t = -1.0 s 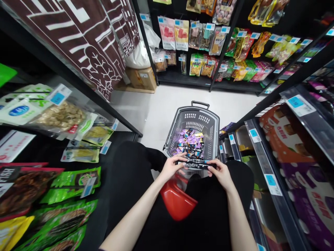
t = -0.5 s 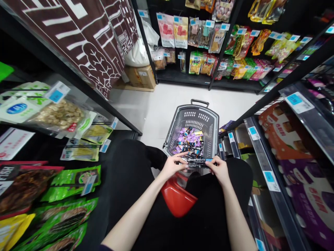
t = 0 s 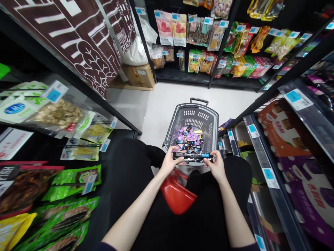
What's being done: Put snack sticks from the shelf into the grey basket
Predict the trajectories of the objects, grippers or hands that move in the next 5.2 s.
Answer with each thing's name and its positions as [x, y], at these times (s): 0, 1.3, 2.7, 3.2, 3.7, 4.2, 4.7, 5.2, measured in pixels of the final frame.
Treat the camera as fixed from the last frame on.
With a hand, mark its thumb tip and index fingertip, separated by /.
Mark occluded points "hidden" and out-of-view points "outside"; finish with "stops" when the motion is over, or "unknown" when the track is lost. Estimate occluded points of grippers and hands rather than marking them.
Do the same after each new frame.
bunch of black snack sticks: hidden hidden hidden outside outside [179, 152] [189, 152] [188, 154]
left hand: [185, 157]/[179, 151] [180, 152]/[177, 159] unknown
right hand: [205, 158]/[211, 156] [213, 155]/[214, 159] outside outside outside [195, 154]/[187, 149] [200, 154]/[201, 144] [199, 154]/[198, 151]

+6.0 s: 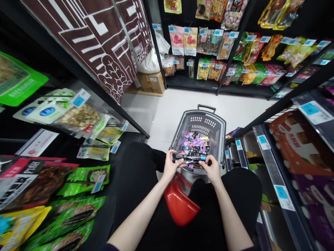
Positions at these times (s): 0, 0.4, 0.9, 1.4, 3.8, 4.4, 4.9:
bunch of black snack sticks: [192, 159] [195, 158] [197, 162] [198, 161] hidden hidden hidden
bunch of black snack sticks: hidden hidden hidden hidden [314, 225] [199, 167] [198, 169]
left hand: [185, 159]/[177, 153] [183, 159]/[184, 152] [183, 160]/[182, 153] [186, 164]/[186, 158] unknown
right hand: [201, 160]/[208, 163] [211, 159]/[212, 158] [215, 160]/[212, 159] [211, 162]/[212, 160] outside [211, 172]/[211, 163] [210, 172]/[209, 170]

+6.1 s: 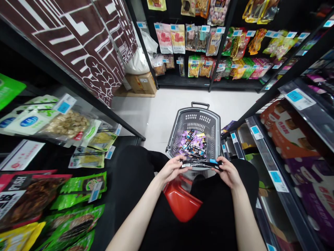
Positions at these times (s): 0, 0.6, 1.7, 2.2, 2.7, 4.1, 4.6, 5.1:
right hand: [218, 166]/[218, 161] [223, 163]/[219, 160] [226, 158]/[225, 155] outside unknown

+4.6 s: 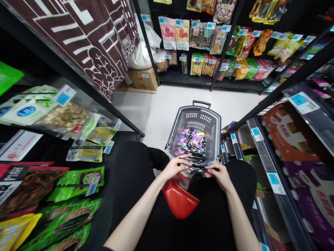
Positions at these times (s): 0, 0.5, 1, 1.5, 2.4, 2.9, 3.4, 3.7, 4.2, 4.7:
bunch of black snack sticks: [198, 165] [197, 166] [198, 167] [195, 171] [198, 172] [200, 171] [198, 162] [199, 161] [197, 176] [193, 189]
left hand: [190, 168]/[192, 165] [191, 169]/[192, 169] [192, 169]/[193, 169] [193, 176]/[192, 170] [192, 182]/[194, 176] [190, 180]/[193, 174] [187, 165]/[187, 158] [188, 161]/[187, 156] [192, 183]/[192, 182] [192, 191]/[192, 188]
right hand: [207, 170]/[206, 168] [205, 171]/[204, 170] [203, 168]/[205, 171] [199, 173]/[201, 175] [202, 172]/[206, 171] [212, 166]/[212, 164] [213, 163]/[214, 157] [212, 164]/[212, 158] [201, 179]/[202, 169] [197, 191]/[199, 190]

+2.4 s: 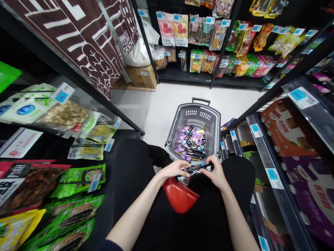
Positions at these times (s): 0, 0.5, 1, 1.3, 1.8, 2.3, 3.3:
bunch of black snack sticks: [197, 168] [199, 167] [197, 158] [198, 157] [196, 172] [192, 184] [198, 156]
left hand: [191, 178]/[193, 172] [189, 175]/[192, 170] [186, 162]/[186, 154] [187, 158]/[186, 153] [191, 178]/[192, 177] [191, 186]/[191, 183] [182, 151]/[186, 151]
right hand: [201, 168]/[205, 167] [211, 162]/[211, 160] [212, 159]/[213, 153] [211, 160]/[211, 154] [200, 174]/[201, 165] [196, 186]/[198, 185] [219, 158]/[211, 156]

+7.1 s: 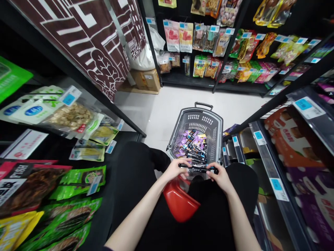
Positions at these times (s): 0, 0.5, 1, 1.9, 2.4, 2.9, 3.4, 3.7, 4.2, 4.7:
bunch of black snack sticks: [198, 168] [198, 170] [191, 181] [197, 176] [198, 167] [199, 168] [199, 170] [199, 171] [199, 175] [199, 176]
left hand: [191, 170]/[191, 168] [190, 174]/[191, 171] [197, 185]/[197, 180] [194, 179]/[201, 173] [190, 167]/[187, 161] [193, 167]/[194, 165] [193, 171]/[195, 166] [193, 171]/[194, 169] [195, 179]/[194, 175] [197, 179]/[195, 179]
right hand: [206, 171]/[207, 169] [205, 171]/[204, 171] [203, 169]/[202, 166] [206, 173]/[205, 172] [209, 167]/[208, 165] [209, 168]/[208, 166] [207, 172]/[207, 169] [208, 172]/[207, 170] [204, 175]/[205, 174] [201, 176]/[202, 175]

